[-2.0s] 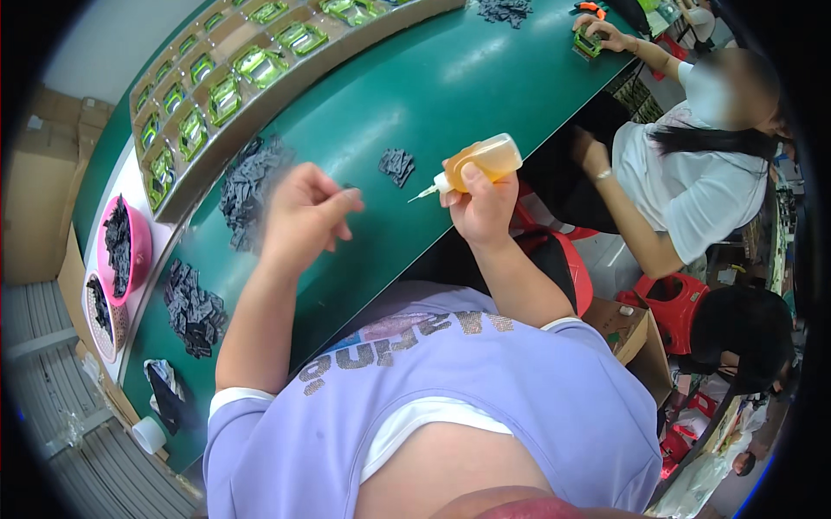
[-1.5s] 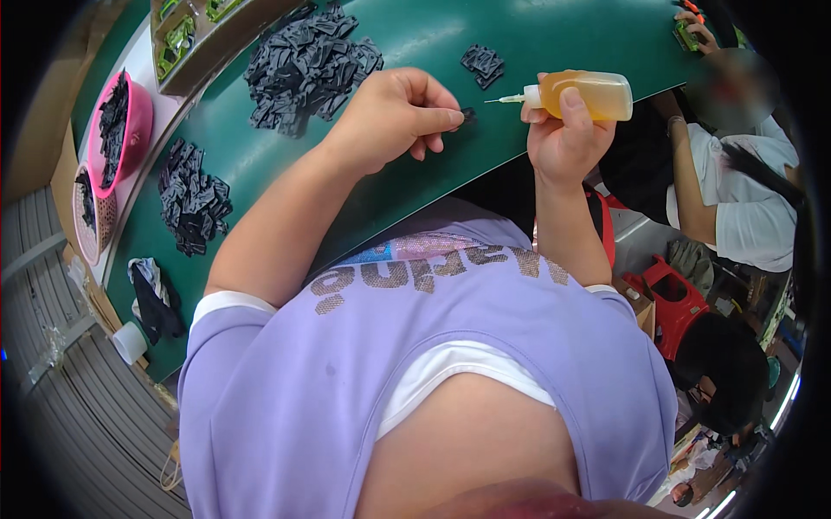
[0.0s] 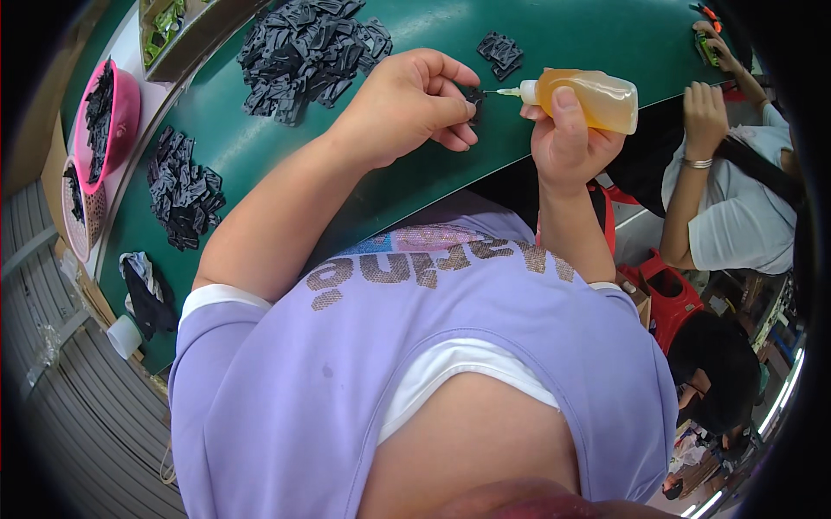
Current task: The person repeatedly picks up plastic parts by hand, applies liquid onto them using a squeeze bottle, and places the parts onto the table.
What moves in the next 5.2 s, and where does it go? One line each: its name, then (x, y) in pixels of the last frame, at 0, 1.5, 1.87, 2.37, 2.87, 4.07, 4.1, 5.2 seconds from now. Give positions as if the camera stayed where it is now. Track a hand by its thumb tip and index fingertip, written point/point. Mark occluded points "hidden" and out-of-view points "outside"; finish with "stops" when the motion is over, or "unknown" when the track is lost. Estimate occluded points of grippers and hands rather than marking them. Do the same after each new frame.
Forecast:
squeeze bottle of amber liquid: (584, 100) (571, 108) (596, 101) (608, 102) (600, 91) (599, 97) (600, 97) (571, 104)
small black plastic part: hidden hidden hidden hidden outside (424, 63) (437, 79) (470, 113)
left hand: (475, 108)/(473, 86) (472, 106)/(471, 89) (474, 98)/(472, 81) (430, 12)/outside (343, 6)/outside (431, 33)/(423, 29) (451, 58)/(445, 57) (470, 118)/(469, 100)
right hand: (564, 90)/(563, 82) (540, 104)/(552, 91) (563, 96)/(568, 88) (596, 95)/(593, 76) (585, 87)/(589, 68) (582, 92)/(585, 72) (584, 92)/(586, 71) (542, 98)/(553, 88)

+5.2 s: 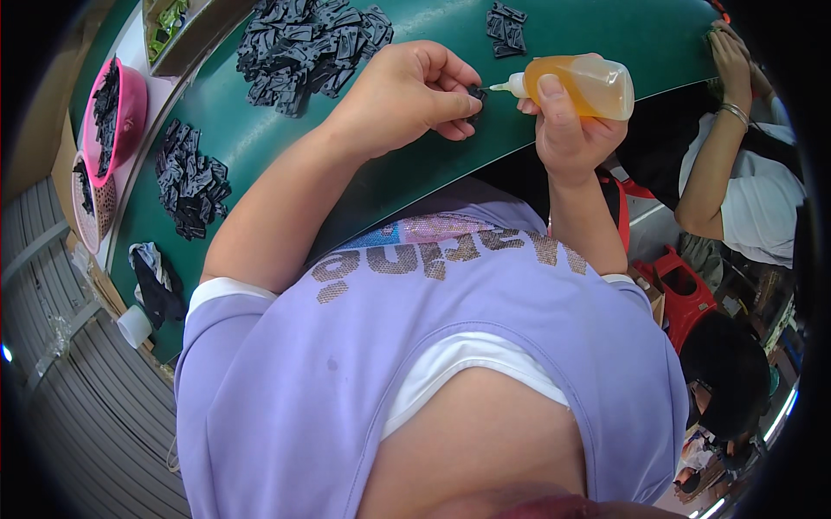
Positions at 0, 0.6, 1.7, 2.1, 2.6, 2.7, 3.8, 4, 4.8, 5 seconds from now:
squeeze bottle of amber liquid: (578, 87) (591, 91) (643, 87) (638, 98) (638, 101) (621, 90) (626, 68) (587, 69) (568, 63) (586, 65)
small black plastic part: (475, 99) (474, 94) (465, 85) (464, 69) hidden hidden (471, 82) stops
left hand: (475, 103)/(474, 86) (477, 94)/(471, 79) (465, 83)/(461, 71) (461, 59)/(452, 49) outside outside (467, 86)/(470, 67) stops
right hand: (547, 80)/(559, 71) (569, 87)/(567, 71) (640, 87)/(623, 64) (625, 94)/(631, 71) (620, 101)/(633, 77) (599, 87)/(618, 70) (616, 65)/(606, 44) (560, 62)/(561, 46) (531, 56)/(551, 49) (549, 56)/(558, 50)

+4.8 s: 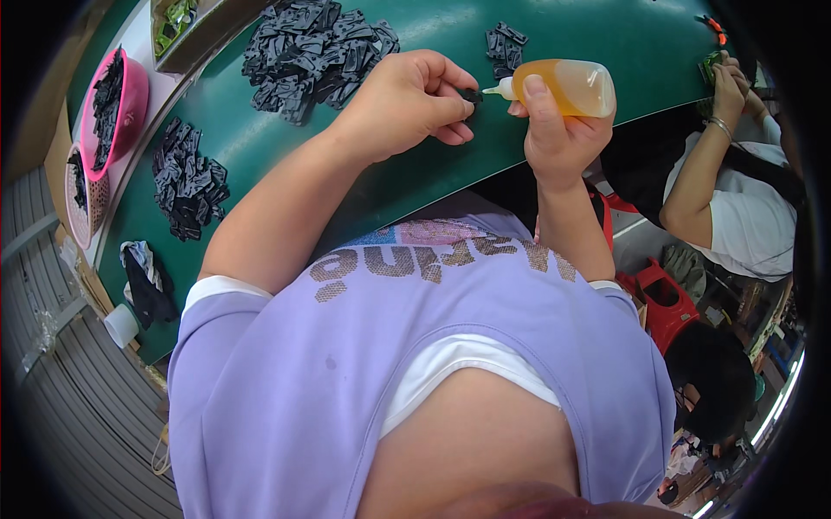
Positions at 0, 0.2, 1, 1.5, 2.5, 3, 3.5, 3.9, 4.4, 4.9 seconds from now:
squeeze bottle of amber liquid: (562, 88) (580, 90) (559, 99) (627, 97) (608, 94) (568, 97) (561, 94) (569, 94) (557, 104) (552, 103)
small black plastic part: (470, 99) (469, 98) (470, 102) (470, 66) (479, 71) stops
left hand: (470, 106)/(471, 90) (469, 104)/(469, 89) (471, 99)/(470, 88) (475, 81)/(474, 56) (465, 100)/(456, 96) (468, 101)/(461, 84) (465, 102)/(459, 89) (466, 99)/(462, 86) stops
right hand: (529, 81)/(547, 74) (545, 80)/(554, 75) (528, 97)/(542, 85) (625, 94)/(607, 77) (599, 88)/(591, 70) (537, 90)/(546, 81) (524, 86)/(543, 78) (534, 84)/(548, 78) (527, 99)/(541, 90) (518, 101)/(535, 89)

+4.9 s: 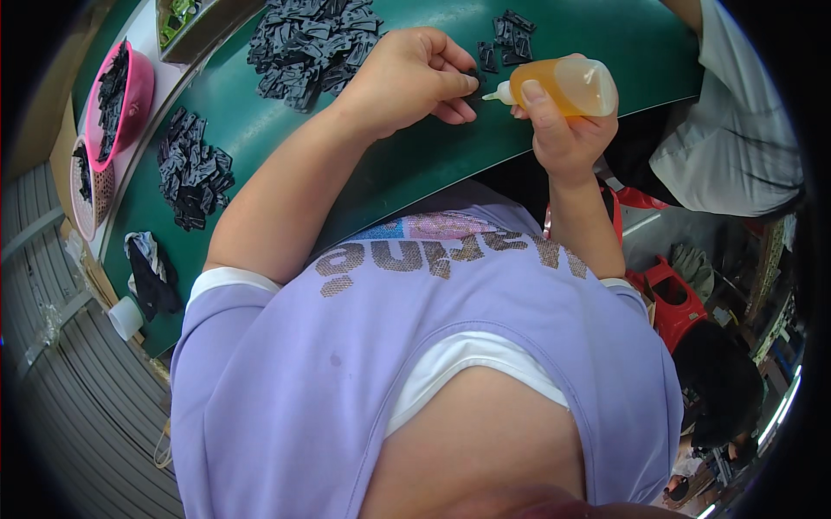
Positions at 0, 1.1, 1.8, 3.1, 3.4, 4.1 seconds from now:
squeeze bottle of amber liquid: (562, 88) (616, 75) (579, 84) (566, 94) (563, 93) (641, 86)
small black plastic part: hidden (404, 62) (477, 91) (477, 94) (475, 92) (481, 46)
left hand: (476, 80)/(470, 70) (395, 71)/(386, 53) (478, 96)/(474, 82) (480, 91)/(474, 81) (480, 91)/(474, 82) (489, 62)/(479, 32)
right hand: (528, 86)/(545, 74) (610, 69)/(599, 54) (550, 78)/(559, 71) (532, 96)/(544, 80) (527, 97)/(539, 82) (635, 80)/(630, 66)

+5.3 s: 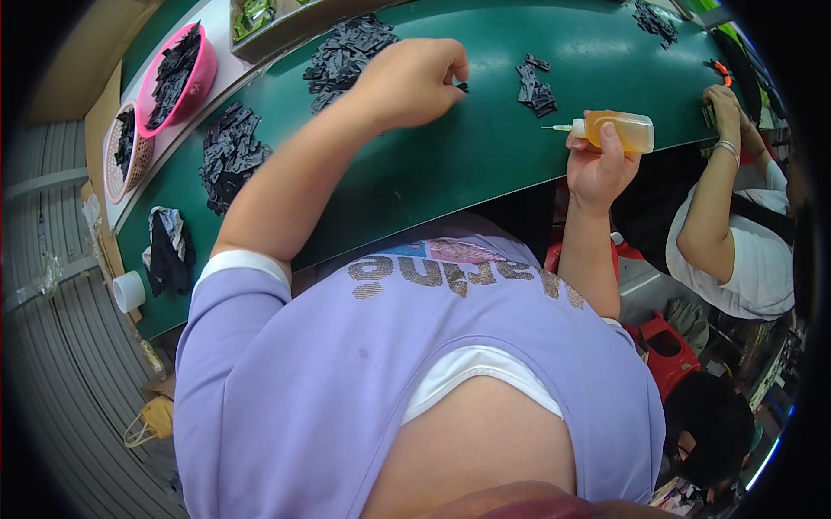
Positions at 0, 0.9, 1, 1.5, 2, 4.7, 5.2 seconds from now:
squeeze bottle of amber liquid: (617, 132) (575, 129) (570, 129) (583, 131) hidden (573, 131) (561, 133)
small black plastic part: (462, 87) (492, 134) (492, 133) (490, 132) (491, 134) hidden hidden
left hand: (456, 96)/(453, 78) (490, 136)/(490, 128) stops

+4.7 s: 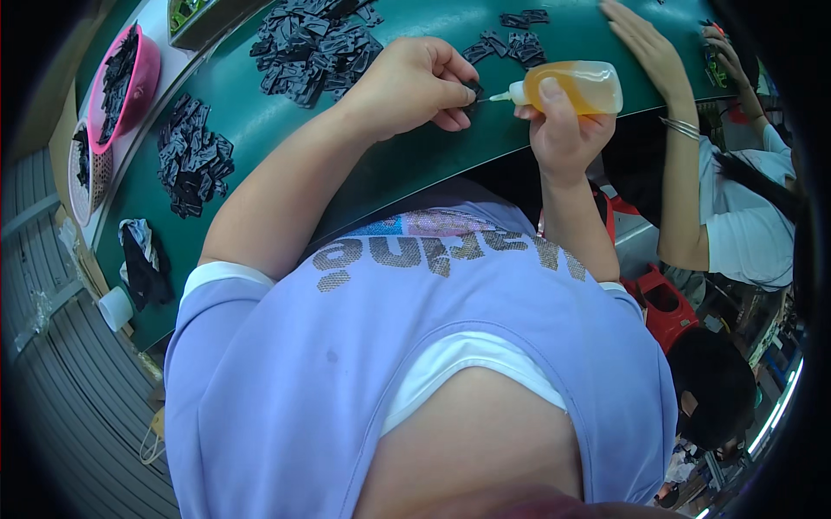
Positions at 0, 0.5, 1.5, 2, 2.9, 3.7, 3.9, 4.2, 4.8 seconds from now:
squeeze bottle of amber liquid: (571, 88) (557, 90) (607, 87) (598, 79) (587, 88) (567, 89) (564, 87) (575, 91) (558, 92)
small black plastic part: hidden hidden hidden outside (471, 88) (474, 96) stops
left hand: (472, 93)/(471, 79) (472, 92)/(470, 81) (409, 0)/outside outside (470, 92)/(473, 80) stops
right hand: (548, 81)/(551, 70) (525, 90)/(542, 74) (601, 80)/(592, 65) (590, 72)/(584, 60) (569, 80)/(568, 72) (535, 81)/(551, 75) (532, 81)/(548, 74) (553, 85)/(553, 76) (527, 92)/(540, 79)

